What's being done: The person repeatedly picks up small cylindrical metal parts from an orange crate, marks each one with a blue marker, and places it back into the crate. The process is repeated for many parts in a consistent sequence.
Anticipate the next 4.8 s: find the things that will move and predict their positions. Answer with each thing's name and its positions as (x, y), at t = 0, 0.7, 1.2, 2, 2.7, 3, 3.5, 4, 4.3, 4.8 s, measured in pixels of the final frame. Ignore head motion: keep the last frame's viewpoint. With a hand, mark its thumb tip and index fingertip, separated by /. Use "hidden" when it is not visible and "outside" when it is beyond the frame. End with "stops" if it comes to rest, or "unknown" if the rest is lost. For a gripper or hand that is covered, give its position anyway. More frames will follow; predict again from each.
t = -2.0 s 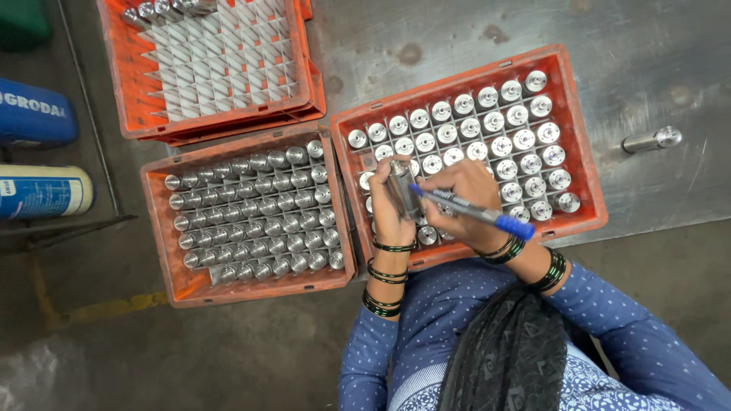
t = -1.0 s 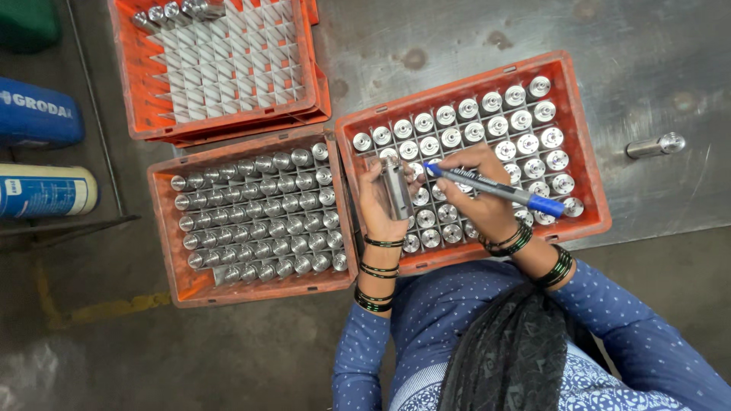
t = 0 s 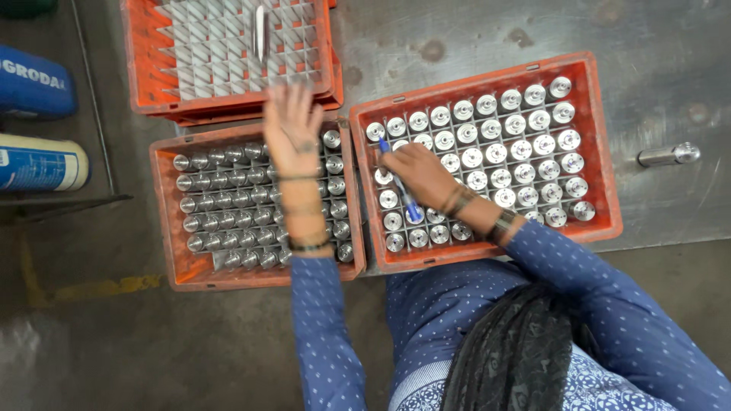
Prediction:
blue marker pen: (400, 183) (518, 221) (511, 247) (496, 214) (456, 180) (476, 226) (483, 242) (496, 210) (480, 224) (430, 173)
shiny metal cylinder: (384, 175) (429, 188) (429, 193) (400, 168) (377, 153) stops
shiny metal cylinder: (404, 172) (404, 172) (404, 172) (404, 172) (405, 164) (397, 190) (409, 194) (412, 193) (403, 192) (381, 177)
left hand: (258, 85)/(279, 67) (406, 157)/(437, 159) (408, 161)/(435, 161) (396, 158)/(386, 151) (350, 173)/(357, 159) (369, 167)/(401, 160) (390, 169)/(406, 164) (385, 163)/(411, 163) (397, 168)/(393, 164) (388, 172)/(377, 160)
right hand: (392, 175)/(378, 158) (481, 200)/(497, 172) (459, 216)/(461, 205) (444, 196)/(452, 183) (408, 185)/(436, 162) (435, 216)/(448, 183) (430, 213)/(436, 201) (435, 202)/(441, 189) (432, 203)/(438, 190) (427, 168)/(421, 150)

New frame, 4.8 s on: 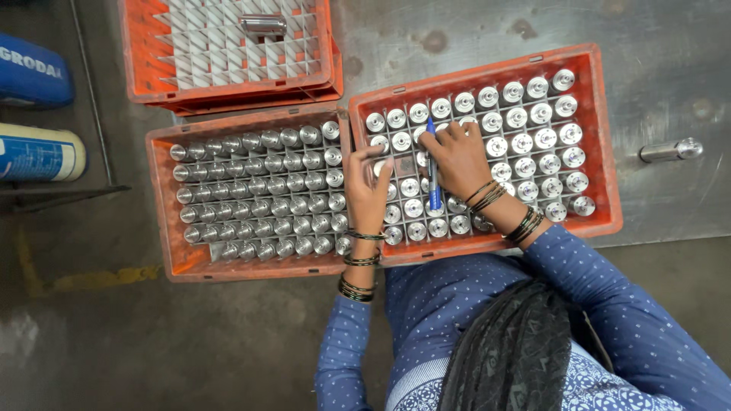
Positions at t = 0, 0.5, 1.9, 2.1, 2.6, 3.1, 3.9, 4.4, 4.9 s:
blue marker pen: (433, 166) (434, 169) (508, 240) (516, 216) (479, 167) (473, 167) (491, 214) (485, 234) (505, 198)
shiny metal cylinder: (424, 159) (421, 161) (431, 191) (435, 190) (404, 173) (405, 163) stops
shiny metal cylinder: (450, 155) (450, 155) (450, 155) (450, 155) (450, 155) (448, 157) (423, 184) (420, 183) (419, 155)
left hand: (390, 164)/(379, 152) (381, 174)/(377, 159) (409, 157)/(430, 162) (409, 161)/(429, 162) (416, 179)/(402, 162) (400, 158)/(405, 147) (414, 161)/(417, 151) (402, 152)/(413, 151) (427, 158)/(406, 145)
right hand: (429, 161)/(424, 142) (417, 172)/(422, 148) (454, 215)/(461, 203) (457, 202)/(467, 190) (452, 157)/(460, 146) (449, 178)/(456, 157) (443, 197)/(453, 182) (442, 205)/(447, 192) (466, 175)/(478, 159)

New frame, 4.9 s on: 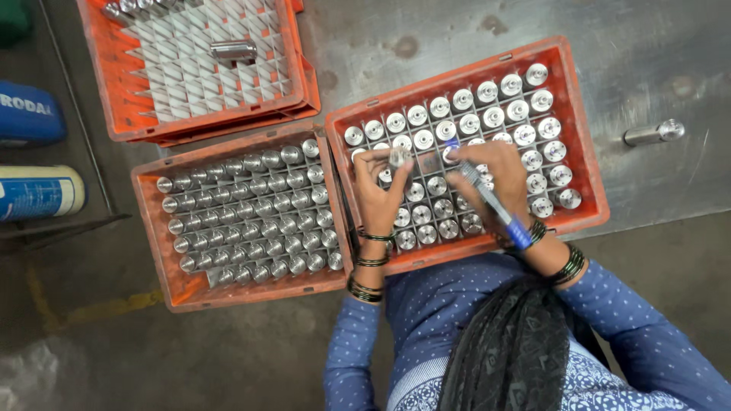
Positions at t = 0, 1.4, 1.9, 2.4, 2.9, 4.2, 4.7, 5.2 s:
blue marker pen: (489, 200) (530, 210) (516, 235) (528, 216) (480, 159) (526, 217) (510, 231) (510, 158)
shiny metal cylinder: hidden (432, 184) (429, 184) (434, 169) (428, 165) hidden hidden hidden
shiny metal cylinder: (476, 148) (476, 148) (476, 148) (476, 148) hidden (432, 189) (434, 177) (463, 163)
shiny metal cylinder: (501, 142) (501, 142) (501, 142) (501, 142) (501, 142) (501, 142) (501, 142) (481, 157)
left hand: (410, 165)/(388, 154) (413, 156)/(437, 152) (405, 147)/(433, 151) (439, 150)/(430, 144) (430, 166)/(430, 154) (404, 152)/(431, 153) (417, 143)/(437, 148) (459, 177)/(464, 154)
right hand: (448, 180)/(457, 163) (459, 194)/(470, 179) (458, 208)/(464, 194) (472, 189)/(482, 173) (462, 159)/(472, 139) (459, 202)/(468, 191) (459, 204)/(467, 190) (487, 158)/(499, 131)

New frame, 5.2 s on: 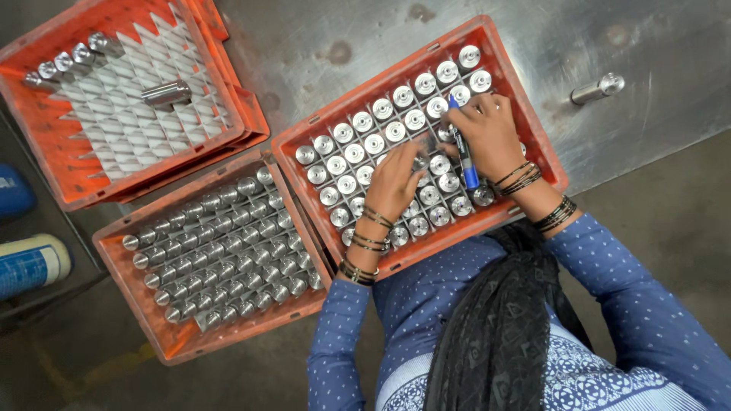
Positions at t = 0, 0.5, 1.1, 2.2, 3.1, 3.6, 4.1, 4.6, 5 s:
blue marker pen: (463, 143) (480, 206) (475, 215) (512, 120) (481, 196) (466, 216) (469, 260) (527, 233) (512, 124)
shiny metal cylinder: (420, 156) hidden hidden hidden hidden hidden hidden (401, 157) (401, 157)
shiny metal cylinder: (430, 153) (412, 173) (398, 185) (419, 137) (414, 147) stops
shiny metal cylinder: (469, 119) (469, 119) (469, 119) (469, 119) (389, 166) (394, 199) (392, 208) (425, 186) (454, 130)
left hand: (419, 172)/(417, 148) (373, 153)/(402, 143) (379, 158)/(396, 158) (429, 148)/(413, 129) (364, 134)/(388, 137) (377, 169)/(381, 168) (367, 173)/(384, 174) (418, 159)/(413, 154) (463, 138)/(456, 114)
right hand: (441, 147)/(446, 120) (439, 187)/(454, 165) (420, 200)/(425, 186) (481, 99)/(487, 89) (431, 195)/(434, 153) (412, 208)/(419, 195) (419, 237)/(424, 226) (474, 203)/(484, 190) (494, 112)/(492, 96)

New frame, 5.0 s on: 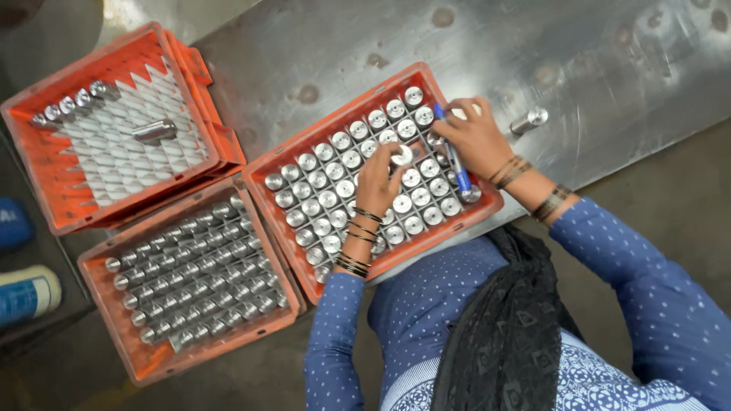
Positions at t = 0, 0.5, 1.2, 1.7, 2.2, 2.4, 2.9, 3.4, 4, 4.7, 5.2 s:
blue marker pen: (451, 150) (448, 128) (489, 216) (485, 228) (489, 214) (499, 204) (458, 169) (485, 190) (494, 203) (502, 195) (524, 169)
shiny metal cylinder: (431, 132) (432, 120) (399, 188) (403, 193) (412, 188) (416, 171) (419, 150) stops
shiny metal cylinder: (445, 158) (445, 158) (445, 158) (445, 158) (445, 158) (445, 158) (438, 160) (432, 162) (421, 189) (422, 181) (437, 133)
left hand: (411, 162)/(402, 142) (400, 172)/(394, 152) (374, 165)/(395, 163) (377, 167)/(395, 167) (384, 159)/(406, 160) (406, 145)/(405, 142) (431, 158)/(424, 131) (396, 147)/(421, 138) (405, 160)/(411, 161) (398, 152)/(416, 155) (450, 134)/(438, 114)
right hand: (436, 140)/(431, 126) (424, 151)/(430, 114) (437, 207)/(441, 187) (428, 210)/(435, 198) (440, 199)/(443, 187) (450, 186)/(459, 171) (447, 160)/(439, 145) (442, 193)/(468, 163) (441, 196)/(447, 180) (449, 191)/(455, 176) (485, 150)/(490, 138)

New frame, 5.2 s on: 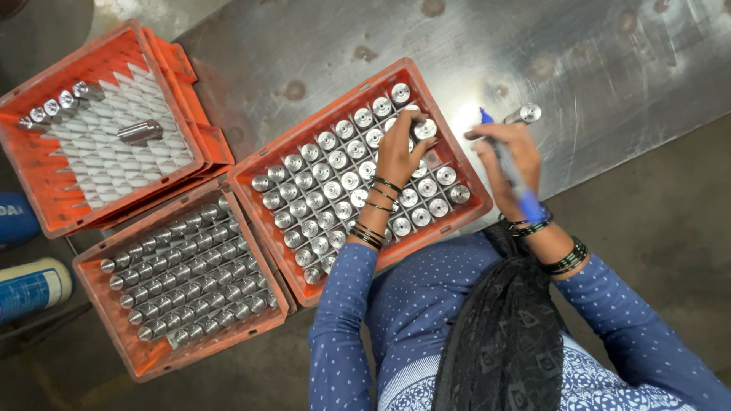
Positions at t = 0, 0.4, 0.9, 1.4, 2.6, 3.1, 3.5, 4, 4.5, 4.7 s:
blue marker pen: (511, 169) (424, 178) (480, 220) (473, 240) (490, 183) (443, 173) (473, 147) (459, 211) (462, 218) (470, 233)
shiny metal cylinder: hidden hidden (406, 179) (406, 189) (443, 154) (435, 155) (428, 156) stops
shiny metal cylinder: hidden (398, 177) hidden hidden hidden hidden (375, 165) (380, 196) (387, 198) (394, 195)
left hand: (438, 131)/(424, 110) (386, 137)/(372, 129) (384, 156)/(408, 149) (388, 166)/(397, 160) (439, 159)/(419, 136) (415, 179)/(404, 146) (379, 187)/(346, 160) (359, 173)/(382, 169) (356, 169)/(386, 167) (367, 166)/(392, 165)
right hand: (470, 148)/(475, 137) (408, 179)/(409, 158) (438, 204)/(448, 175) (423, 209)/(427, 200) (449, 164)/(456, 148) (445, 160)/(426, 152) (434, 144)/(445, 122) (408, 208)/(411, 191) (414, 204)/(417, 196) (419, 209)/(419, 205)

